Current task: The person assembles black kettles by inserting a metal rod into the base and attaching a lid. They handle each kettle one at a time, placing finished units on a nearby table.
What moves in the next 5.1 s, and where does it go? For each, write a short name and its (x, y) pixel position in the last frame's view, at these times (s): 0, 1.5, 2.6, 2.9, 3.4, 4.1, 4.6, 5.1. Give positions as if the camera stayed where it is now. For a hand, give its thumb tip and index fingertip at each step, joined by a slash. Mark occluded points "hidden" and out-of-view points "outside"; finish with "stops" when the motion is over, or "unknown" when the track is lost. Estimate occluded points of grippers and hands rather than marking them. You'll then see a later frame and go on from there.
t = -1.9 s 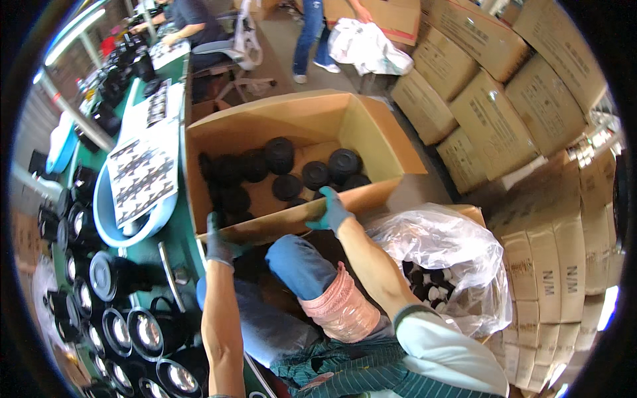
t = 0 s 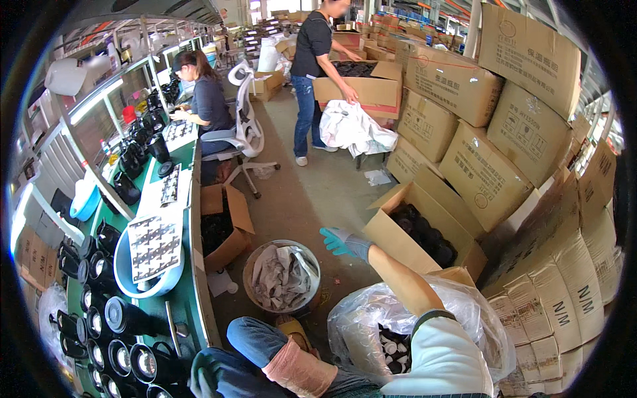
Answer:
glossy black kettle: (108, 237) (108, 237) (125, 353) (203, 363) (222, 364) (226, 376) (227, 371) (218, 388)
round black base lid: hidden hidden hidden hidden (283, 230) (283, 230) (250, 269) (186, 370)
left hand: (199, 370)/(202, 363) (92, 320)/(85, 307) (131, 389)/(122, 370) (177, 395)/(160, 374) (216, 389)/(198, 372) (231, 385)/(229, 374) (234, 383)/(234, 373) (219, 393)/(222, 383)
right hand: (321, 229)/(320, 233) (220, 333)/(208, 309) (165, 362)/(131, 343) (250, 375)/(239, 358) (278, 385)/(272, 365) (266, 282)/(270, 255) (269, 280)/(271, 239) outside/(211, 344)

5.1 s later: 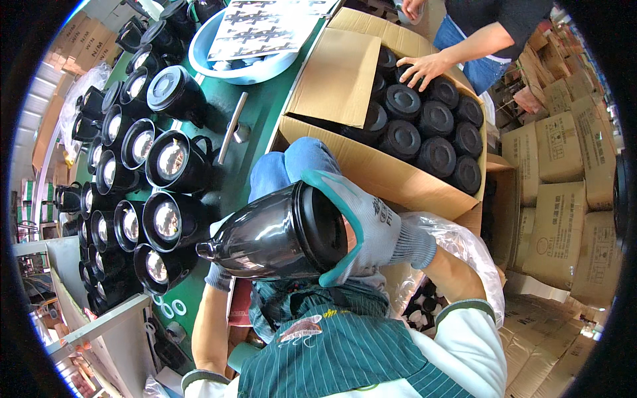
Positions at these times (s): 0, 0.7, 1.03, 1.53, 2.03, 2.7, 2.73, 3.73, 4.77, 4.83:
glossy black kettle: (269, 237) (299, 218) (315, 201) (295, 211) (247, 212) (264, 212) (268, 214) (285, 225) (275, 198) (255, 173)
round black base lid: (322, 227) (431, 185) (505, 137) (378, 186) (256, 181) (290, 184) (299, 188) (429, 245) (172, 125) (139, 66)
left hand: (242, 228)/(250, 216) (241, 220)/(229, 200) (266, 205)/(263, 190) (243, 197)/(241, 177) (211, 214)/(210, 199) (227, 212)/(221, 193) (227, 210)/(218, 188) (234, 215)/(246, 198) (214, 205)/(205, 155) (195, 181)/(190, 137)
right hand: (327, 283)/(314, 174) (347, 190)/(330, 163) (368, 217)/(380, 141) (362, 208)/(351, 181) (315, 201)/(307, 155) (326, 190)/(313, 162) (329, 192)/(314, 164) (370, 300)/(368, 198) (348, 145)/(322, 117) (341, 127)/(313, 104)

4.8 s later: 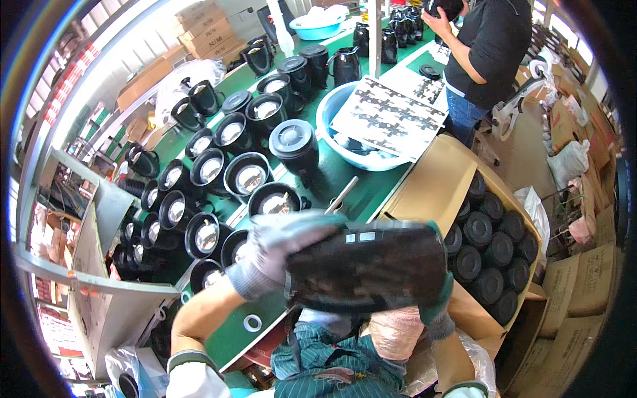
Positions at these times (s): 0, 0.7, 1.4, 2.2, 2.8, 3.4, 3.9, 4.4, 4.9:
glossy black kettle: (364, 267) (325, 72) (327, 80) stops
glossy black kettle: (277, 91) (279, 87) (280, 85) (365, 190) (332, 285) (336, 280) (356, 289) (357, 304) (365, 281)
round black base lid: hidden hidden hidden hidden hidden (452, 250) (410, 298) (407, 310) (411, 282)
left hand: (322, 257)/(334, 221) (311, 63)/(298, 58) (276, 87)/(274, 80) (317, 231)/(333, 213) (331, 297)/(337, 276) (334, 287)/(335, 270) (333, 290)/(338, 275) (326, 287)/(332, 276) (315, 263)/(313, 240)
right hand: (439, 258)/(422, 227) (396, 242)/(376, 236) (383, 237)/(373, 229) (368, 245)/(375, 210) (376, 357)/(384, 318) (431, 248)/(459, 214) (388, 343)/(422, 273) (384, 364)/(411, 295) (414, 304)/(420, 263)

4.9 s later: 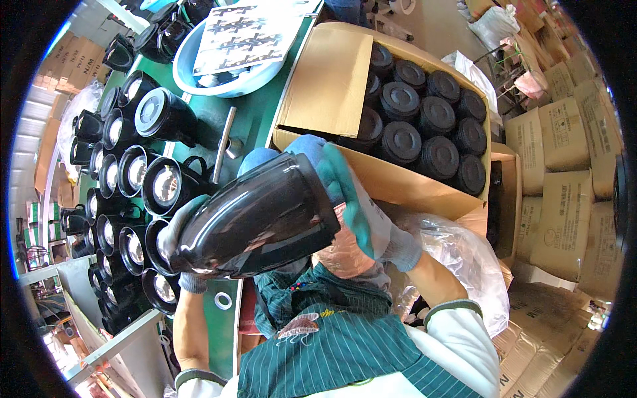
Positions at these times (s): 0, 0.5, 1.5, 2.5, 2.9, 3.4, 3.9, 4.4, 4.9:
glossy black kettle: (254, 221) (246, 234) (232, 231) (300, 239) (292, 249) (293, 273) (325, 227) (335, 254) (320, 241)
round black base lid: (318, 194) (315, 207) (312, 196) (316, 204) (293, 245) (290, 279) (389, 198) (390, 211) (391, 227)
left hand: (209, 223)/(198, 200) (202, 235)/(190, 212) (192, 231)/(181, 204) (281, 275)/(269, 269) (286, 284)/(268, 270) (280, 308)/(265, 270) (299, 293)/(267, 270) (291, 325)/(261, 227) (267, 236)/(267, 208)
right hand: (332, 220)/(323, 166) (328, 241)/(318, 175) (310, 227)/(305, 173) (338, 258)/(317, 157) (321, 289)/(293, 200) (318, 296)/(308, 273) (395, 193)/(378, 180) (387, 200)/(365, 186) (402, 207)/(371, 184)

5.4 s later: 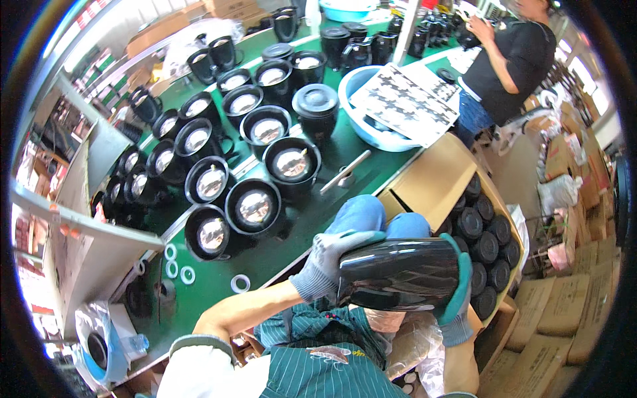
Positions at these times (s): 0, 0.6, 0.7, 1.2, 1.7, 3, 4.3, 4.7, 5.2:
glossy black kettle: (398, 275) (354, 301) (342, 311) (347, 260) (323, 304) (349, 257) (399, 278) (347, 295) (347, 295)
round black base lid: (455, 274) (359, 302) (349, 311) (412, 265) (356, 332) (427, 264) (420, 249) (358, 279) (358, 279)
metal T-handle wrench: (345, 172) (345, 172) (345, 172) (345, 172) (345, 172) (345, 172) (345, 172) (340, 162) (377, 244)
left hand: (365, 258)/(376, 236) (347, 271)/(356, 255) (342, 268)/(352, 252) (329, 272)/(336, 253) (361, 288)/(365, 245) (313, 257)/(315, 224) (329, 289)/(357, 271) (348, 177)/(337, 159) (364, 261)/(379, 234)
right hand: (468, 256)/(443, 239) (368, 359)/(378, 281) (364, 381)/(372, 296) (390, 289)/(431, 225) (365, 384)/(337, 342) (414, 292)/(436, 218) (409, 259)/(413, 219) (412, 248)/(394, 223) (429, 238)/(402, 220)

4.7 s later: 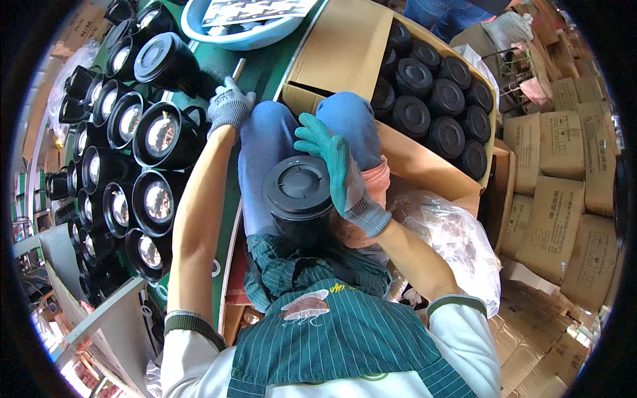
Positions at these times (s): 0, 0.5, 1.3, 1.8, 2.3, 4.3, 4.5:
metal T-handle wrench: (232, 85) (291, 158) (302, 197) (292, 189) (307, 188) (273, 166) (272, 180)
left hand: (248, 93)/(228, 83) (280, 191)/(284, 148) (284, 198)/(280, 177) (301, 168)/(290, 165) (337, 149)/(330, 154) (292, 205)/(251, 185) (288, 218)/(257, 189)
right hand: (336, 144)/(306, 120) (356, 120)/(315, 111) (358, 177)/(330, 201) (334, 268)/(346, 248) (314, 288)/(336, 267) (276, 133)/(263, 138) (283, 135)/(279, 143)

